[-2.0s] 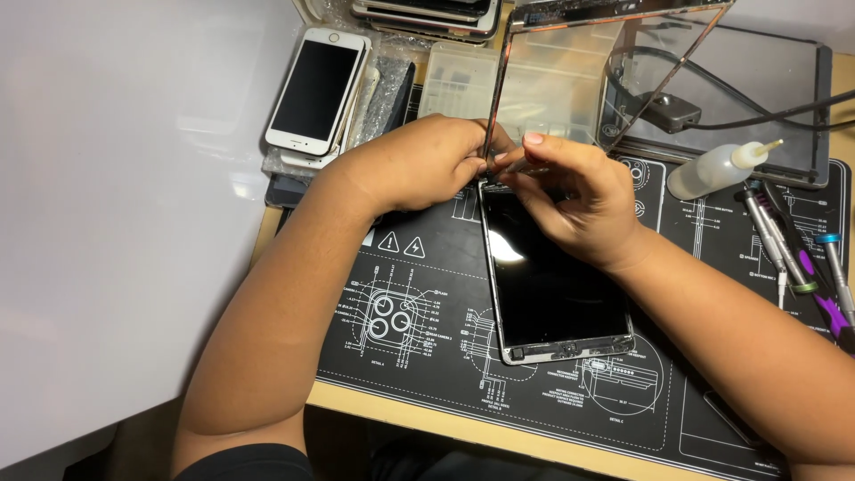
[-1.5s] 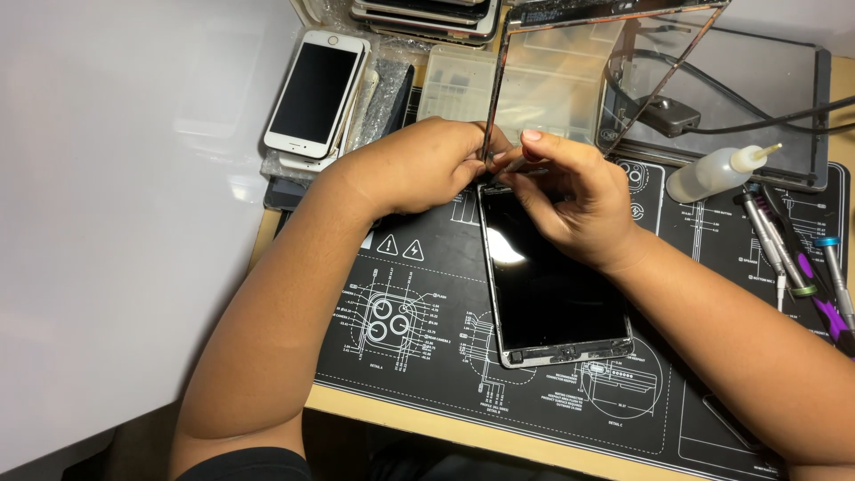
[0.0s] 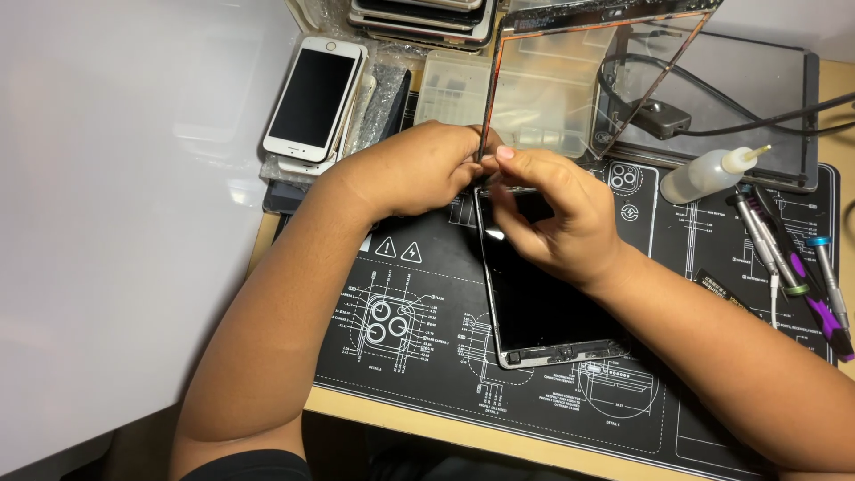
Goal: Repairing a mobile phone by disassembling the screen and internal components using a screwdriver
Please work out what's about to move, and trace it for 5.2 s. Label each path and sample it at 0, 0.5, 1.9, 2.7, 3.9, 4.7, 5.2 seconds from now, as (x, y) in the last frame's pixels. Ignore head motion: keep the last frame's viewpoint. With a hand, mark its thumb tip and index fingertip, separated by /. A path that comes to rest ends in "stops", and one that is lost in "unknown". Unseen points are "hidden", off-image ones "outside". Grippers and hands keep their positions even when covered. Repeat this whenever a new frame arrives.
red-capped precision screwdriver: (493, 178) (495, 173) (497, 177) (514, 172) (500, 173) (504, 168) (513, 164)
left hand: (489, 168)/(480, 175) (490, 169)/(482, 174) (491, 168)/(494, 171) (483, 168)/(501, 166) (488, 165)/(482, 173) (484, 165)/(494, 166) (483, 163)/(495, 164)
right hand: (489, 185)/(494, 152) (493, 172)/(492, 146) (497, 178)/(491, 152) (505, 178)/(517, 142) (499, 176)/(502, 148) (495, 175)/(503, 140) (508, 171)/(524, 134)

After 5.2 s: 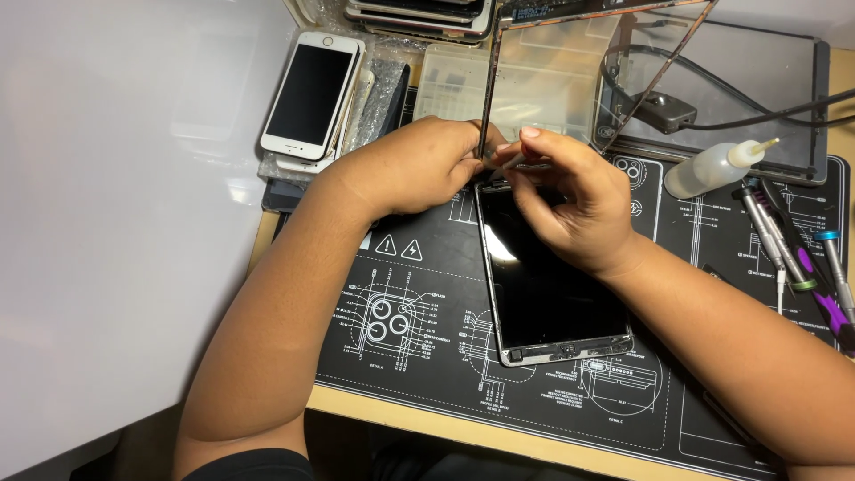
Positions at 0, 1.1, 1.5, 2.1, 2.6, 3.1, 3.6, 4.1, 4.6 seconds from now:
red-capped precision screwdriver: (512, 162) (511, 162) (498, 168) (496, 167) (487, 179) (493, 172) (497, 170) (502, 171) (512, 164)
left hand: (482, 160)/(494, 162) (480, 161)/(496, 164) (488, 163)/(488, 167) (487, 162)/(479, 168) (486, 165)/(489, 168) (487, 165)/(480, 172) (491, 162)/(481, 172) (483, 164)/(495, 166) (481, 164)/(498, 161)
right hand: (507, 168)/(523, 131) (508, 169)/(523, 129) (491, 177)/(497, 144) (491, 170)/(491, 140) (486, 180)/(485, 150) (491, 176)/(492, 145) (491, 176)/(495, 142) (495, 179)/(502, 146) (504, 172)/(519, 136)

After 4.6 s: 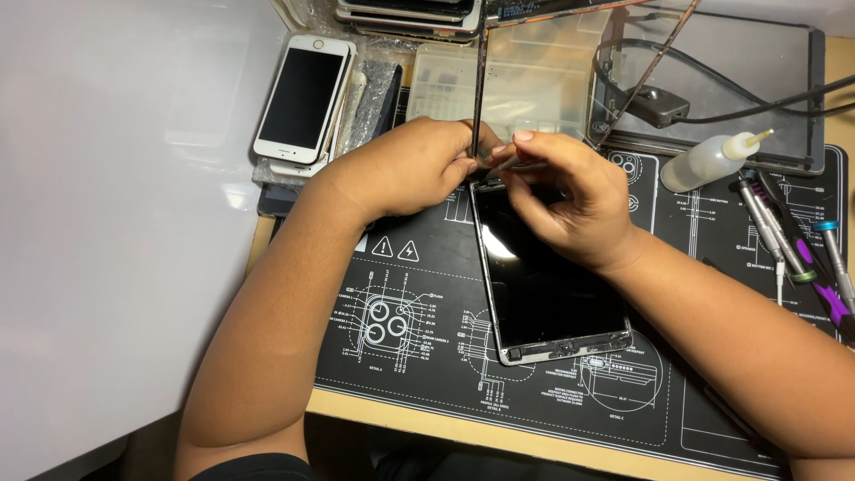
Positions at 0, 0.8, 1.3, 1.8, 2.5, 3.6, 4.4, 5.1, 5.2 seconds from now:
red-capped precision screwdriver: (506, 163) (519, 208) (493, 230) (480, 221) (670, 217) (677, 192) (667, 161) (645, 144) (643, 144)
right hand: (499, 171)/(512, 135) (509, 219)/(505, 194) (498, 198)/(484, 191) (488, 191)/(489, 192) (685, 227)/(670, 198) (673, 205)/(679, 212) (631, 172)/(675, 120) (619, 159)/(683, 127) (616, 159)/(678, 126)

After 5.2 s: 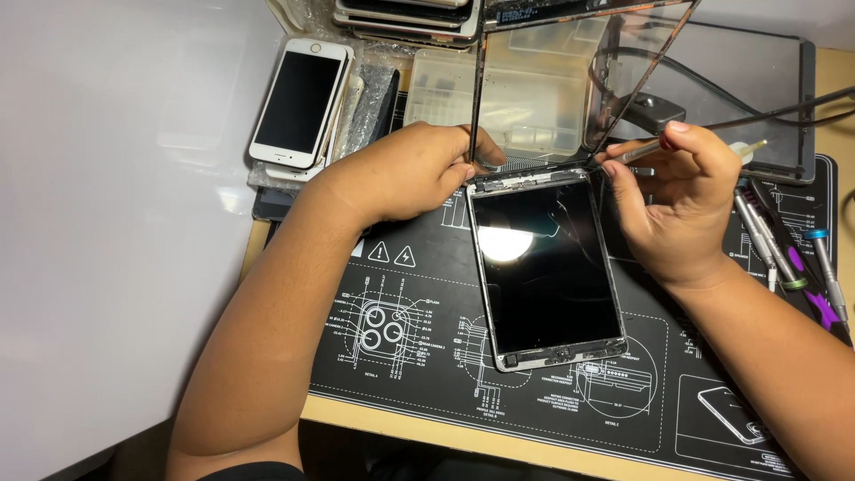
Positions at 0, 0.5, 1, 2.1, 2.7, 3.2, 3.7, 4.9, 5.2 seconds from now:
right hand: (611, 167)/(673, 136) (601, 163)/(667, 125) (603, 170)/(667, 131) (625, 171)/(676, 141) (623, 166)/(678, 138) (617, 168)/(677, 146) (624, 164)/(681, 139) (621, 169)/(678, 143) (629, 169)/(674, 138)

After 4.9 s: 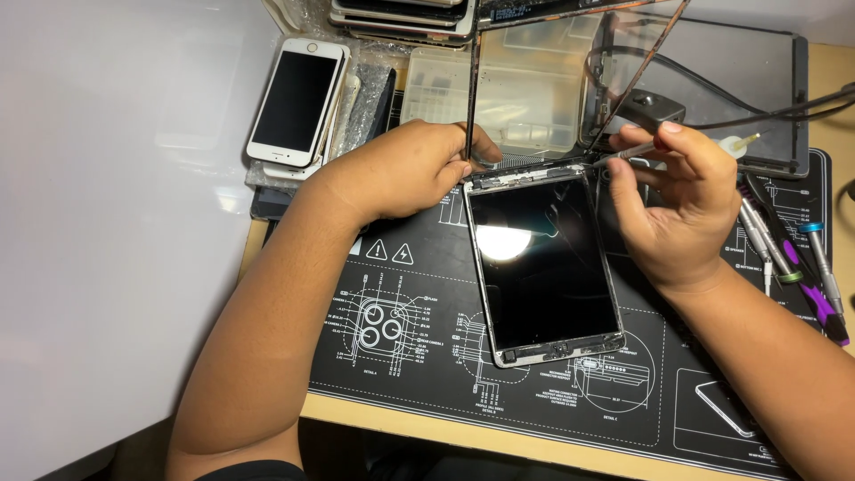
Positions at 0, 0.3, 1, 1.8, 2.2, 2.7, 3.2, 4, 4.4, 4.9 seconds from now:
red-capped precision screwdriver: (632, 151) (632, 149) (633, 151) (639, 148) (637, 147) (631, 148) (625, 150) (631, 146) (632, 146) (644, 164)
right hand: (615, 164)/(671, 136) (623, 164)/(667, 132) (620, 168)/(668, 136) (628, 163)/(682, 131) (619, 163)/(675, 129) (614, 164)/(665, 132) (605, 171)/(657, 136) (611, 162)/(663, 129) (615, 161)/(664, 131) (628, 178)/(680, 148)

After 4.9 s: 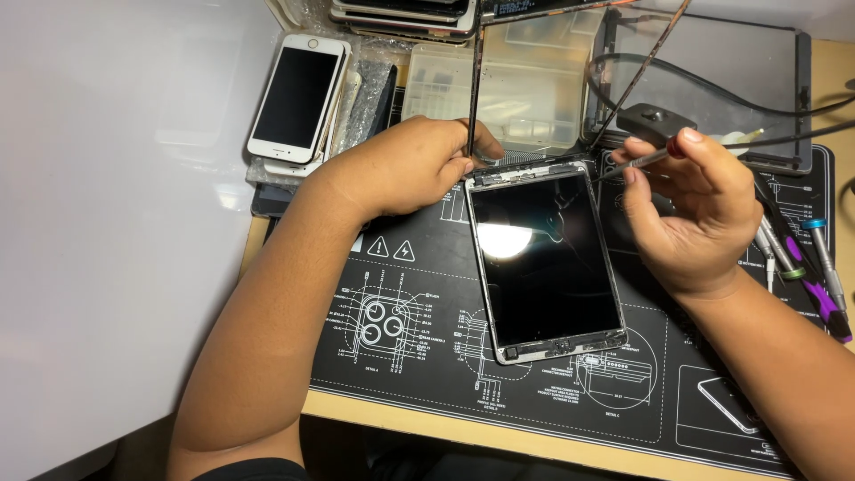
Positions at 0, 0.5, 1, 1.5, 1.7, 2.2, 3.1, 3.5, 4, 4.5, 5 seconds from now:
red-capped precision screwdriver: (647, 159) (656, 166) (655, 160) (657, 164) (657, 163) (637, 175) (660, 241) (693, 237) (706, 286) (701, 344) (689, 339)
transparent tablet touchscreen glass with dark frame: (550, 76) (549, 75) (549, 77) (549, 77) (550, 78) (552, 79) (548, 78) (549, 78) (548, 81) (539, 95) (538, 98)
right hand: (631, 173)/(683, 143) (650, 170)/(698, 142) (651, 164)/(689, 133) (650, 169)/(685, 135) (649, 169)/(681, 134) (627, 186)/(659, 172) (635, 223)/(635, 215) (666, 219)/(653, 207) (668, 263)/(671, 254) (679, 354)/(661, 327) (663, 340)/(741, 331)

